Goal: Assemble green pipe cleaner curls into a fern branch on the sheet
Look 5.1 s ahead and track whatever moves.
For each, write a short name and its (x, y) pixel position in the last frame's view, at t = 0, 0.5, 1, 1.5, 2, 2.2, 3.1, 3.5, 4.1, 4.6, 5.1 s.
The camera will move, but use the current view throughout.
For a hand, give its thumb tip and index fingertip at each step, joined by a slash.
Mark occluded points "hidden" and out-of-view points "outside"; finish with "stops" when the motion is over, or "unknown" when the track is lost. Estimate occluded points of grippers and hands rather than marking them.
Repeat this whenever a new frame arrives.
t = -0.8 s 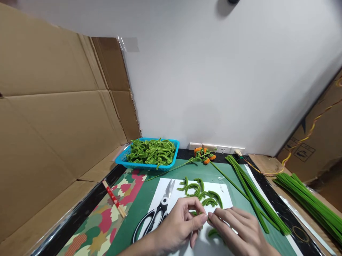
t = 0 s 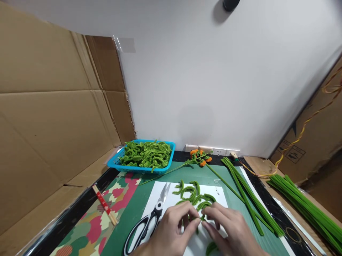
small green pipe cleaner curl: (202, 218) (205, 221) (208, 223) (207, 223) (209, 227) (207, 227) (209, 232) (208, 225) (209, 223) (210, 224) (209, 227)
left hand: (200, 220)/(199, 224) (201, 226)/(203, 231) (208, 222)/(203, 228) (200, 229)/(206, 234) (212, 229)/(207, 231) (204, 231)/(205, 236) (212, 233)/(206, 235) (206, 228)/(206, 230) (209, 223)/(206, 226) (213, 230)/(206, 232) (210, 220)/(210, 238)
right hand: (206, 222)/(202, 221) (206, 221)/(207, 235) (213, 227)/(208, 224) (206, 216)/(211, 236) (213, 226)/(214, 239) (208, 222)/(214, 244) (214, 230)/(218, 247) (209, 221)/(218, 241) (216, 224)/(219, 237) (216, 225)/(220, 238) (216, 225)/(213, 228)

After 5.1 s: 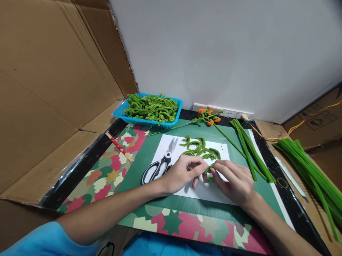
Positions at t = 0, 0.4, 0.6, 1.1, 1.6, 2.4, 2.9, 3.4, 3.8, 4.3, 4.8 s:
small green pipe cleaner curl: (208, 170) (210, 171) (209, 171) (210, 173) (209, 168) (196, 177) stops
long green pipe cleaner: (238, 151) (238, 151) (238, 151) (238, 151) (238, 151) (238, 151) (240, 144) (250, 135) (246, 137) (249, 140) (230, 142)
left hand: (210, 165)/(208, 177) (215, 176)/(210, 183) (215, 177)/(212, 188) (215, 179)/(212, 189) (211, 173)/(210, 170) (196, 179)/(196, 180) (198, 184)/(196, 182) (198, 167)/(194, 174) (197, 145)/(196, 144) (189, 133)/(189, 136) (190, 132)/(190, 129)
right hand: (215, 169)/(211, 171) (213, 172)/(210, 173) (214, 175)/(209, 174) (213, 176)/(210, 175) (214, 171)/(211, 169) (232, 146)/(230, 141) (237, 146)/(234, 142) (244, 138)/(238, 134) (244, 144)/(233, 136) (249, 148)/(242, 142) (231, 147)/(225, 143)

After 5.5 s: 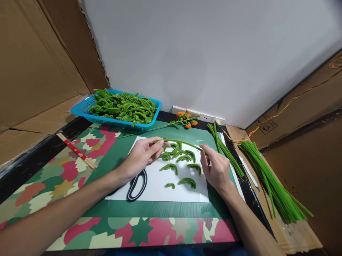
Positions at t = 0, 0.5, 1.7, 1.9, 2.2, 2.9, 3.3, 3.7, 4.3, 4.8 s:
long green pipe cleaner: (192, 145) (197, 152) (210, 157) (219, 155) (220, 157) (222, 160) (222, 160) (221, 162) (212, 170) (207, 166)
left hand: (167, 141)/(167, 148) (166, 143)/(163, 154) (188, 190)/(183, 196) (188, 193)/(182, 200) (190, 193)/(183, 204) (190, 191)/(187, 208) (188, 196)/(186, 210) (188, 202)/(182, 214) (183, 216)/(184, 231) (186, 207)/(184, 220)
right hand: (203, 154)/(199, 147) (207, 155)/(204, 164) (201, 181)/(198, 142) (202, 172)/(186, 161) (196, 174)/(183, 176) (192, 170)/(189, 186) (192, 168)/(191, 187) (187, 173)/(191, 190) (208, 163)/(199, 140) (214, 164)/(186, 155)

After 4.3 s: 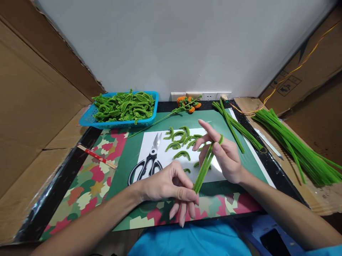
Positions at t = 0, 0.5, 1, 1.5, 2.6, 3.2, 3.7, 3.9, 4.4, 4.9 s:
long green pipe cleaner: (211, 153) (206, 151) (205, 145) (204, 151) (202, 162) (201, 166) (200, 160) (201, 163) (202, 169) (201, 168)
left hand: (198, 197)/(201, 210) (199, 190)/(200, 200) (200, 177)/(198, 185) (199, 182)/(193, 190) (200, 180)/(199, 191) (204, 188)/(201, 192) (202, 181)/(202, 188) (202, 187)/(203, 192) (204, 192)/(203, 198) (205, 186)/(202, 195)
right hand: (213, 144)/(200, 121) (220, 144)/(189, 140) (216, 124)/(209, 122) (211, 128)/(205, 126) (207, 130)/(203, 131) (203, 136)/(201, 136) (207, 137)/(199, 129) (208, 144)/(199, 132) (205, 146)/(199, 140) (202, 144)/(199, 137)

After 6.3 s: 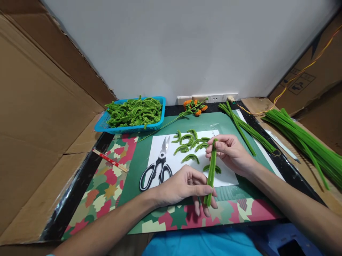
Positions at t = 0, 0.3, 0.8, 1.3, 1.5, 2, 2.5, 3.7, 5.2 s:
long green pipe cleaner: (212, 172) (212, 174) (213, 175) (210, 178) (207, 180) (206, 179) (212, 167) (211, 152) (196, 160)
left hand: (216, 190)/(216, 199) (215, 196)/(217, 207) (215, 200)/(219, 211) (213, 183)/(220, 186) (213, 182)/(216, 192) (212, 184)/(212, 192) (215, 199)/(213, 198) (211, 178)/(204, 181) (191, 158)/(196, 159)
right hand: (214, 144)/(208, 145) (216, 145)/(210, 146) (216, 146)/(212, 147) (213, 145)/(208, 147) (214, 151)/(208, 152) (217, 150)/(211, 153) (219, 136)/(215, 138) (209, 147)/(206, 152) (200, 165)/(196, 166)

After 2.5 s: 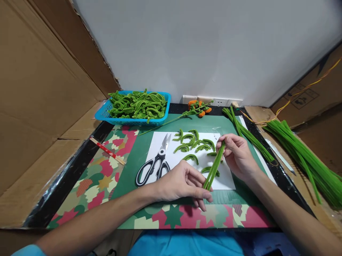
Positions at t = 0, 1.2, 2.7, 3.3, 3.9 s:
long green pipe cleaner: (214, 169) (214, 153) (198, 160) (200, 162) (198, 153)
left hand: (215, 200)/(211, 200) (212, 180)/(204, 182) (194, 157)/(197, 159) (199, 162)/(199, 162) (196, 152)/(192, 155)
right hand: (225, 138)/(219, 140) (214, 148)/(209, 153) (201, 165)/(197, 166) (202, 163)/(200, 167) (211, 155)/(202, 155)

